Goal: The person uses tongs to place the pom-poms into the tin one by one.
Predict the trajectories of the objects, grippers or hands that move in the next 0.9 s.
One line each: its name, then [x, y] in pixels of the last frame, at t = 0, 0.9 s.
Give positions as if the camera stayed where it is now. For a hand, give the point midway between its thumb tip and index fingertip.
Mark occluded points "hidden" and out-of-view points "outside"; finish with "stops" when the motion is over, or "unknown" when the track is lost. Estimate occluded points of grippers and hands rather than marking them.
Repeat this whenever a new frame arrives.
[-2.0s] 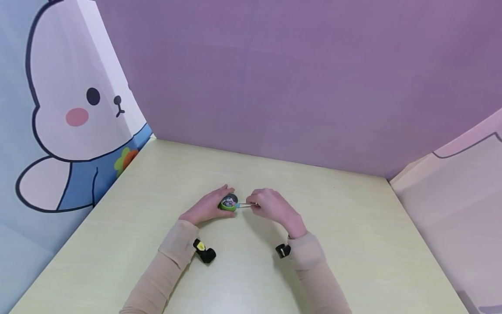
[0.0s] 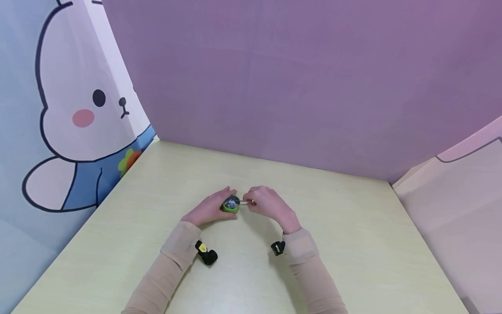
small metal tongs: [246, 202] [275, 211]
right hand: [246, 205] [276, 215]

